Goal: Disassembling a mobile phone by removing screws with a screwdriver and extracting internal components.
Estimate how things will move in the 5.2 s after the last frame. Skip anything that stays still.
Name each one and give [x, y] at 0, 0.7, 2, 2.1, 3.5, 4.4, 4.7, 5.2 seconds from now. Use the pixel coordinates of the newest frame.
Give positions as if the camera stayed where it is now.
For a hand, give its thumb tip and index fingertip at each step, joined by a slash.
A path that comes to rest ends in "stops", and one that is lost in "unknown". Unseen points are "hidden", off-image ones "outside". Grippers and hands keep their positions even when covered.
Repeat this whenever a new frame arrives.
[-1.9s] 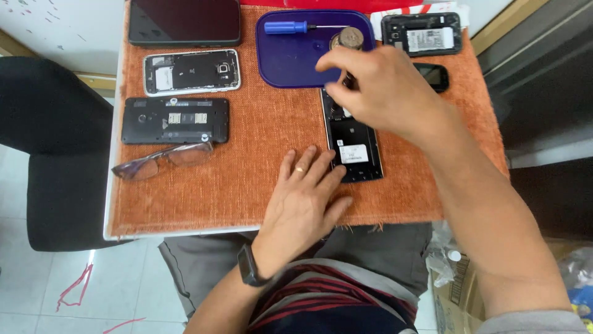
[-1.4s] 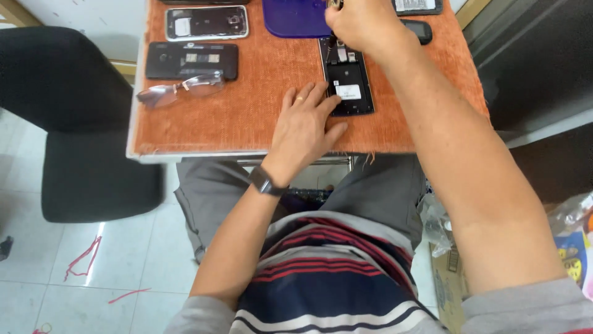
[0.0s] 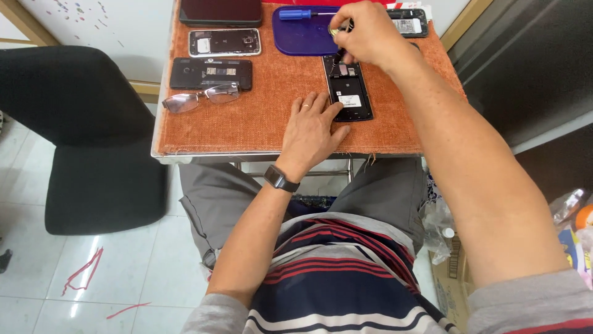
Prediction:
right hand: [334, 34]/[331, 30] [328, 32]/[327, 33] [331, 39]/[317, 21] [325, 35]/[321, 28] [327, 39]/[319, 24] [333, 36]/[327, 26] [327, 36]/[325, 31] [326, 34]/[319, 26]

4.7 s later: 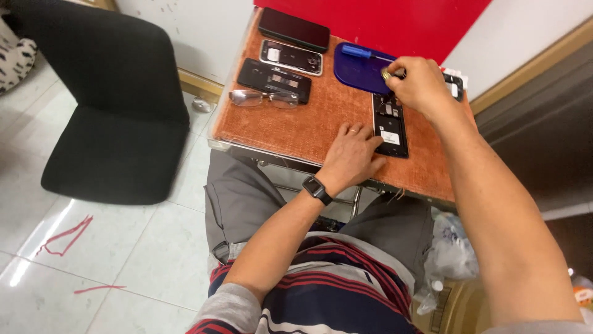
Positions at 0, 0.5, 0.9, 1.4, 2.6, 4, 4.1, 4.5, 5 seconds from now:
left hand: [384, 158]/[376, 147] [382, 161]/[377, 143] [382, 150]/[378, 136] [387, 146]/[385, 128] stops
right hand: [388, 79]/[386, 75] [388, 77]/[382, 69] [392, 80]/[377, 58] [384, 77]/[375, 63] [389, 72]/[389, 67] [397, 78]/[379, 69] [392, 76]/[383, 69] [392, 73]/[380, 63] [397, 78]/[388, 67]

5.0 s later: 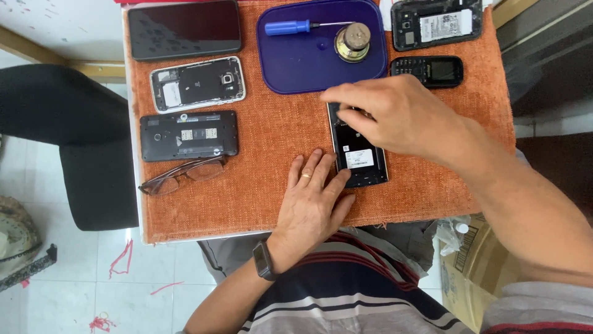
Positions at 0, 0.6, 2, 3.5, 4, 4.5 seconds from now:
right hand: [340, 111]/[323, 95] [340, 110]/[313, 94] [340, 110]/[315, 99] [336, 107]/[325, 94] [343, 101]/[334, 89] [338, 111]/[308, 94]

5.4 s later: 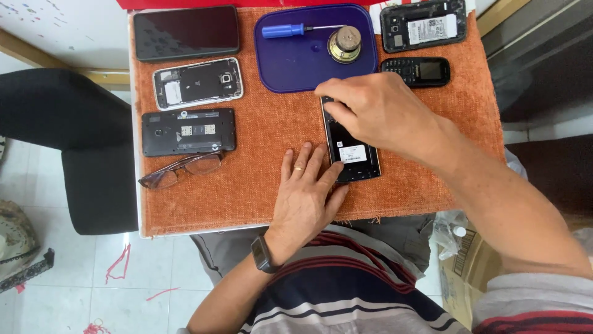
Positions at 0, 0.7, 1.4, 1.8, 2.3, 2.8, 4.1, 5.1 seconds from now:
black and silver precision screwdriver: hidden [345, 99] [341, 97] [342, 99] [352, 105] [350, 100] [346, 95] [361, 99]
left hand: [347, 187]/[341, 162] [347, 186]/[341, 162] [347, 185]/[340, 162] [347, 185]/[340, 162] [348, 185]/[341, 163] [348, 185]/[341, 162] [346, 187]/[340, 163] [339, 199]/[337, 157]
right hand: [328, 102]/[317, 92] [329, 95]/[320, 88] [321, 98]/[309, 80] [324, 101]/[311, 86] [340, 105]/[316, 90] [333, 101]/[315, 84] [330, 98]/[308, 83] [349, 101]/[331, 90]

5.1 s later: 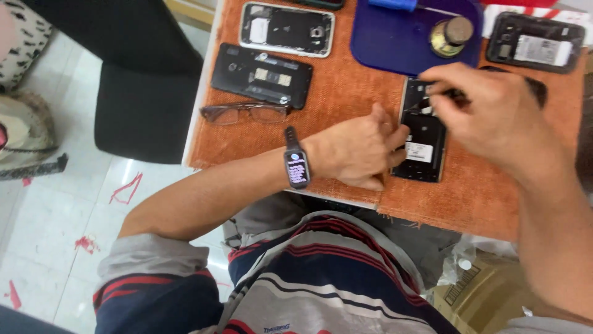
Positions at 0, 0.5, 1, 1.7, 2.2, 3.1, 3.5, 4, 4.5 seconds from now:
black and silver precision screwdriver: [454, 96] [450, 92] [441, 94] [441, 96] [442, 90] [439, 91] stops
left hand: [383, 192]/[396, 149] [394, 181]/[391, 144] [396, 173]/[387, 144] [396, 168]/[383, 146] [393, 163]/[390, 140] [407, 186]/[408, 155] [405, 185]/[406, 156] [403, 188]/[402, 160] [401, 187]/[403, 159]
right hand: [439, 94]/[425, 78] [429, 88]/[421, 70] [435, 94]/[411, 73] [437, 95]/[414, 74] [425, 84]/[416, 65] [426, 83]/[419, 66] [429, 91]/[410, 67] [429, 89]/[410, 63] [421, 91]/[415, 53]

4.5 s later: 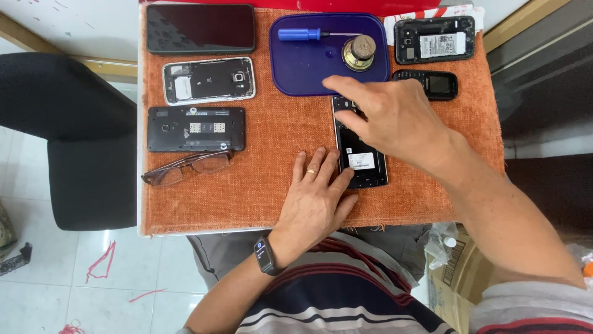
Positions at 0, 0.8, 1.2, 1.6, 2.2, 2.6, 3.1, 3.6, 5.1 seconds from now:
black and silver precision screwdriver: [359, 112] [358, 114] [355, 112] [359, 117] [361, 117] [366, 120] [362, 104] [360, 113] [434, 58]
left hand: [356, 197]/[351, 171] [356, 197]/[350, 171] [356, 198]/[351, 171] [356, 198]/[351, 171] [355, 198]/[350, 171] [356, 197]/[350, 171] [354, 197]/[350, 171] [355, 196]/[350, 171] [356, 112]/[350, 85]
right hand: [341, 111]/[326, 80] [346, 115]/[323, 84] [346, 113]/[319, 90] [351, 116]/[321, 91] [349, 121]/[333, 95] [353, 122]/[355, 123] [346, 107]/[341, 89] [354, 115]/[332, 83] [443, 45]/[472, 5]

